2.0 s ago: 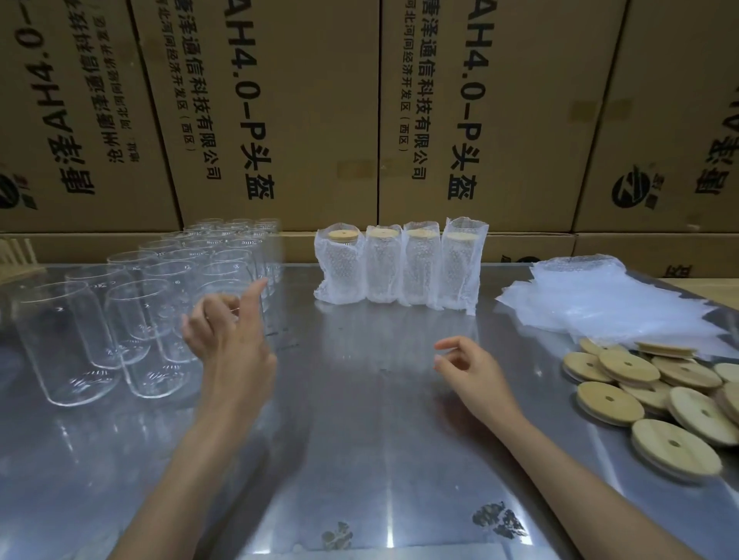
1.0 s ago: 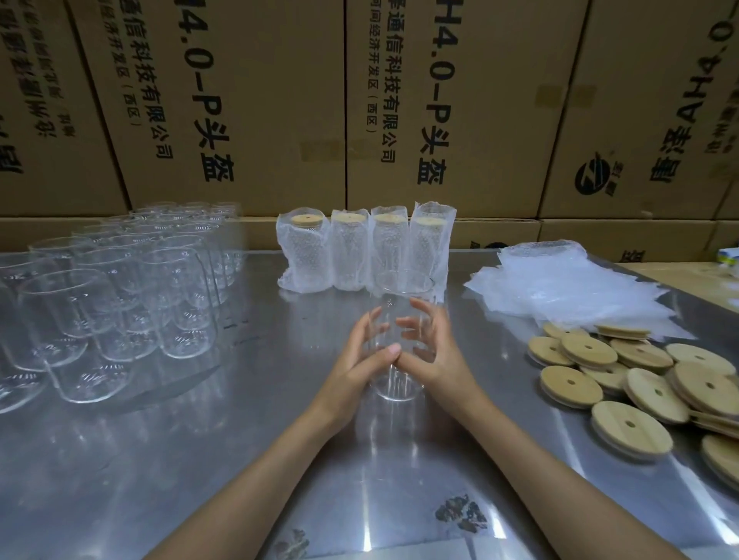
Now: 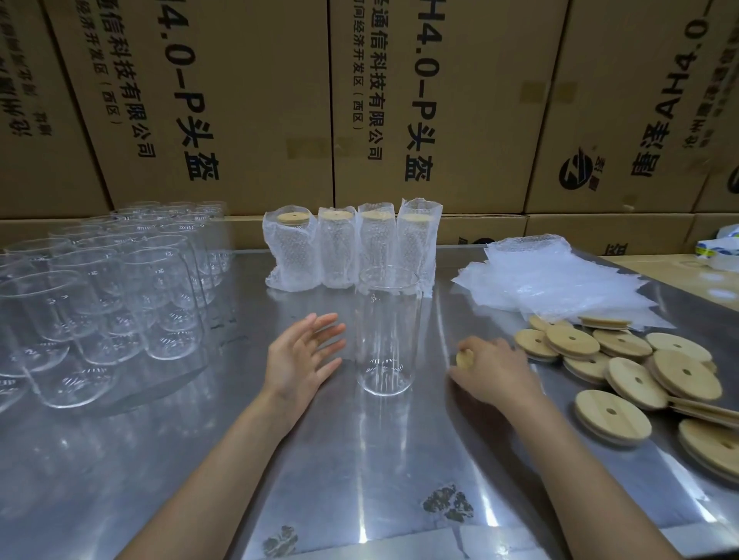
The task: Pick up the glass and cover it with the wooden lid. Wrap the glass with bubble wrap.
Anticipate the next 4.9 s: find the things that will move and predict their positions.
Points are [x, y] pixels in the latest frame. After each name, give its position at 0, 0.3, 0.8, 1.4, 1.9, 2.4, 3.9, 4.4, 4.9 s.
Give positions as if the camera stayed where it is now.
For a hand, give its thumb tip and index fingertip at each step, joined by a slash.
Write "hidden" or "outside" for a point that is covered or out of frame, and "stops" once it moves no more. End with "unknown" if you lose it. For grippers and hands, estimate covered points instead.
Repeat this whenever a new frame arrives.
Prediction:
round wooden lid: [471, 359] [456, 301] [383, 272] [392, 275] [396, 274] [397, 274] [397, 273] [398, 263] [416, 265]
bubble wrap bag: hidden hidden hidden hidden hidden [511, 284] [460, 270] [286, 279] [356, 272]
left hand: [317, 317]/[339, 316] [323, 319]/[348, 317] [336, 320]/[359, 315] [381, 314]/[380, 257] [403, 348]/[360, 271] [408, 375]/[388, 321] [405, 371]/[384, 318] unknown
right hand: [454, 364]/[457, 344] [436, 295]/[446, 283] [362, 269]/[363, 262] [375, 295]/[380, 266] [409, 292]/[417, 253] [485, 305]/[495, 289] [463, 280]/[458, 264] [381, 298]/[362, 303] [457, 262]/[439, 255]

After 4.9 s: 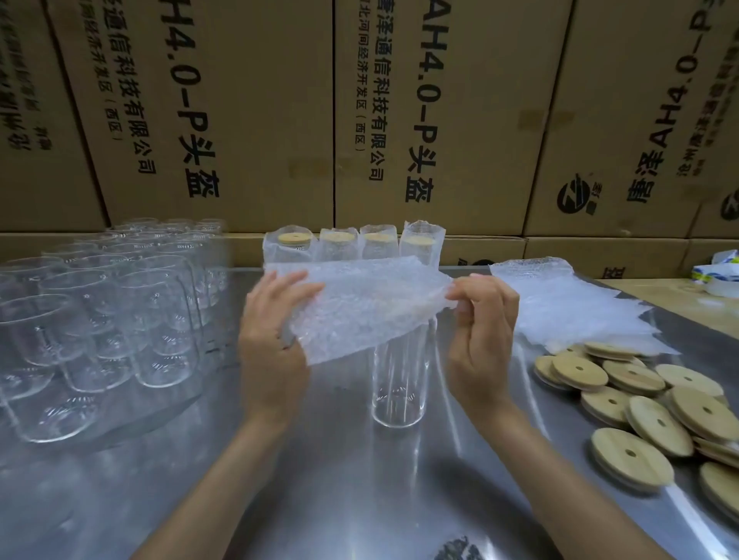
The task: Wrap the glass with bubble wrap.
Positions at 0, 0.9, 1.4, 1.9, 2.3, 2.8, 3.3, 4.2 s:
clear glass: [401, 369] [422, 346] [413, 346] [392, 341] [386, 351] [377, 357] [375, 358] [378, 365]
round wooden lid: [425, 296] [450, 296] [469, 314] [451, 324] [443, 334] [429, 349] [437, 362] [431, 363]
bubble wrap bag: [364, 304] [288, 353] [277, 375] [282, 376] [265, 383] [291, 380] [349, 352] [373, 357]
left hand: [297, 330]/[310, 280] [365, 368]/[346, 328] [341, 387]/[333, 407] [344, 409]/[354, 388] [318, 354]/[330, 354] [373, 347]/[381, 328] [307, 308]/[282, 275] [357, 344]/[345, 324]
right hand: [468, 294]/[449, 287] [408, 320]/[461, 290] [443, 305]/[442, 316] [422, 318]/[420, 324] [414, 322]/[419, 325] [392, 337]/[399, 346] [412, 332]/[410, 338] [406, 335]/[389, 330]

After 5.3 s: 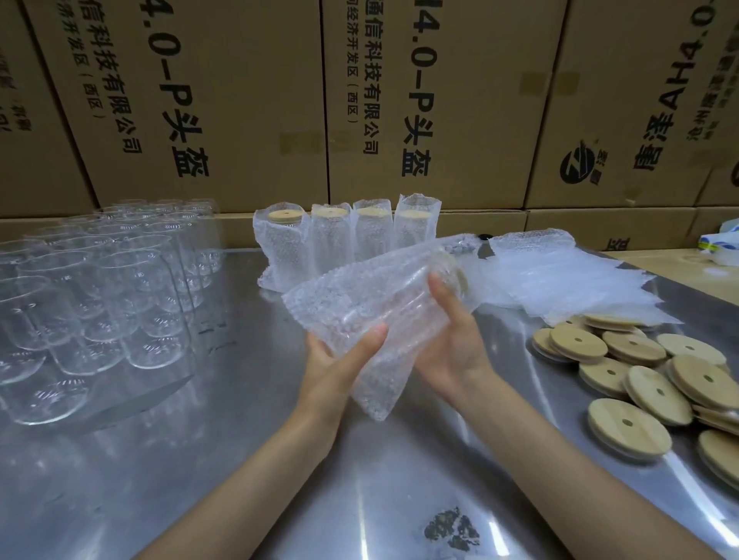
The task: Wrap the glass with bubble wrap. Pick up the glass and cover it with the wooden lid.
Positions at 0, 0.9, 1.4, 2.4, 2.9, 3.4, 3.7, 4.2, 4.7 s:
clear glass: [393, 314] [373, 357] [353, 341] [470, 258] [458, 252] [455, 252] stops
round wooden lid: [448, 278] [369, 293] [344, 278] [473, 220] [459, 215] stops
bubble wrap bag: [381, 318] [376, 360] [353, 339] [472, 254] [460, 250] [455, 251] [453, 257] stops
left hand: [388, 334]/[355, 297] [397, 357]/[369, 276] [387, 324]/[320, 239] [298, 299]/[267, 280] [306, 294]/[272, 267] [305, 295]/[271, 268] [306, 309]/[274, 282] [317, 356]/[294, 324] [109, 333]/[49, 274]
right hand: [426, 271]/[387, 273] [362, 325]/[355, 290] [339, 401]/[352, 323] [449, 273]/[489, 272] [435, 265]/[477, 261] [432, 269]/[479, 257] [434, 286]/[478, 275] [418, 348]/[417, 344] [408, 373]/[404, 369]

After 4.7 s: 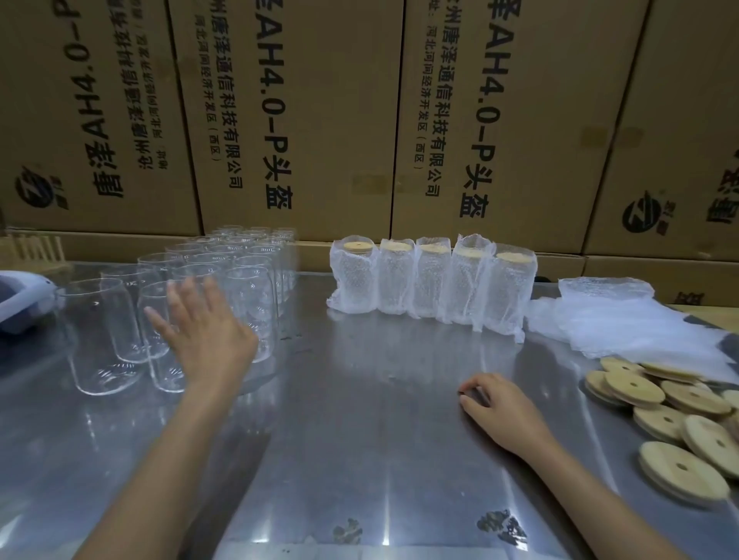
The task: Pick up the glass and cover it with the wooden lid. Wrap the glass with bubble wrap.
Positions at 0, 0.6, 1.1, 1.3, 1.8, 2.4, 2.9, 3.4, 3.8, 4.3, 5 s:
clear glass: [170, 337] [295, 373] [426, 369] [426, 361] [426, 361] [427, 361] [426, 363] [428, 365] [429, 367] [434, 367] [436, 364]
round wooden lid: [634, 387] [634, 387] [634, 387] [634, 387] [624, 378] [532, 348] [431, 294] [434, 304] [435, 308] stops
left hand: [232, 328]/[202, 280] [323, 341]/[295, 342] [456, 386]/[416, 330] [439, 381]/[414, 346] [436, 381]/[411, 349] [437, 382]/[412, 349] [439, 381]/[414, 351] [443, 377]/[416, 352] [441, 384]/[418, 353] [444, 385]/[422, 353] [450, 379]/[427, 356]
right hand: [462, 394]/[459, 390] [424, 396]/[434, 379] [417, 404]/[429, 351] [444, 394]/[442, 352] [551, 388]/[596, 367] [516, 355]/[530, 338] [417, 297]/[417, 286] [422, 308]/[419, 294] [420, 315]/[418, 301] [531, 351]/[541, 346] [568, 323]/[583, 299]

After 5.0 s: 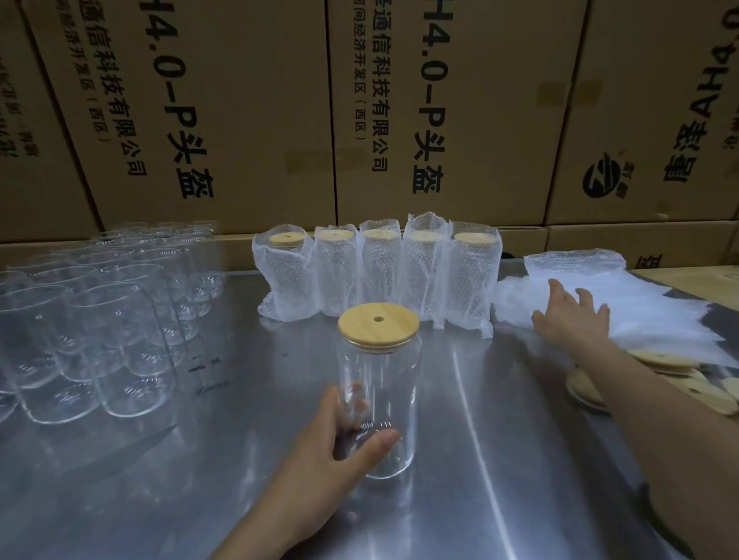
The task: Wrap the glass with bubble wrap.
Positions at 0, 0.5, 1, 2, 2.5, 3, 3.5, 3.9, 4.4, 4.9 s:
clear glass: [379, 404] [379, 405] [379, 407] [371, 416] [371, 416] [429, 381] [438, 378] [438, 374] [406, 358] [371, 379]
round wooden lid: [379, 323] [378, 323] [378, 325] [371, 326] [371, 326] [433, 308] [443, 305] [462, 304] [478, 333] [445, 369]
bubble wrap bag: [600, 309] [582, 294] [571, 303] [341, 337] [231, 367] [297, 392] [284, 387] [255, 361] [253, 397] [238, 412]
left hand: [398, 429]/[369, 388] [393, 438]/[369, 388] [392, 441]/[370, 392] [266, 367]/[263, 357] [202, 330]/[183, 405] [252, 358]/[254, 366] [239, 340]/[232, 349] [306, 398]/[330, 383] [304, 408]/[304, 416] [302, 390]/[306, 408]
right hand: [540, 310]/[554, 280] [551, 320]/[554, 324] [542, 297]/[547, 313] [419, 324]/[444, 276] [333, 413]/[397, 301] [392, 360]/[459, 298] [400, 355]/[469, 297] [408, 343]/[488, 303] [436, 336]/[444, 325] [400, 364]/[402, 353]

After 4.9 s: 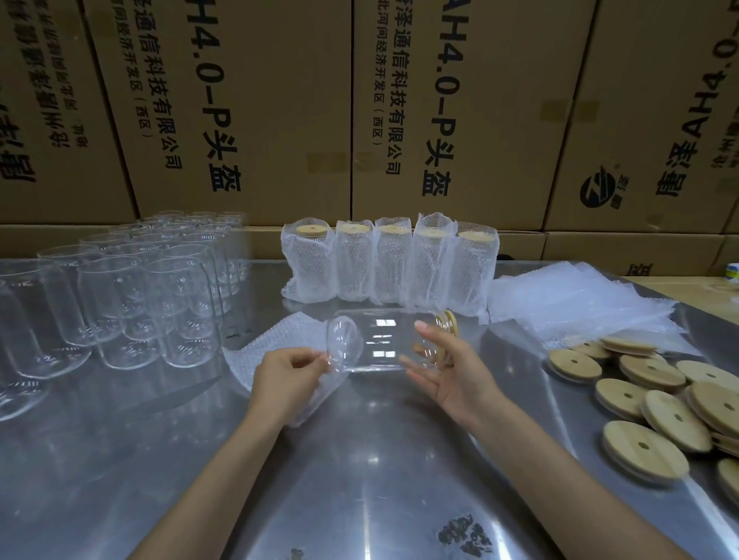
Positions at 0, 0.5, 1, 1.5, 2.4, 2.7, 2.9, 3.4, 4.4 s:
clear glass: [387, 341] [383, 343] [373, 354] [381, 341] [371, 363] [337, 318] [364, 331] [416, 347] [312, 315]
round wooden lid: [446, 335] [443, 341] [427, 349] [436, 360] [429, 361] [374, 270] [401, 282] [456, 295] [306, 267]
bubble wrap bag: [283, 358] [266, 371] [295, 352] [344, 335] [377, 355] [339, 311] [364, 324] [417, 341] [312, 302]
left hand: [329, 349]/[333, 362] [314, 327]/[321, 337] [369, 338]/[373, 332] [258, 294]/[224, 289] [345, 334]/[342, 316] [297, 308]/[326, 305] [331, 322]/[347, 317] [403, 379]/[401, 346] [345, 305]/[317, 286]
right hand: [411, 327]/[411, 323] [415, 325]/[411, 324] [385, 341]/[401, 344] [414, 327]/[401, 329] [402, 336]/[392, 344] [453, 296]/[449, 301] [362, 353]/[343, 345] [445, 293]/[420, 286] [435, 313]/[477, 301]

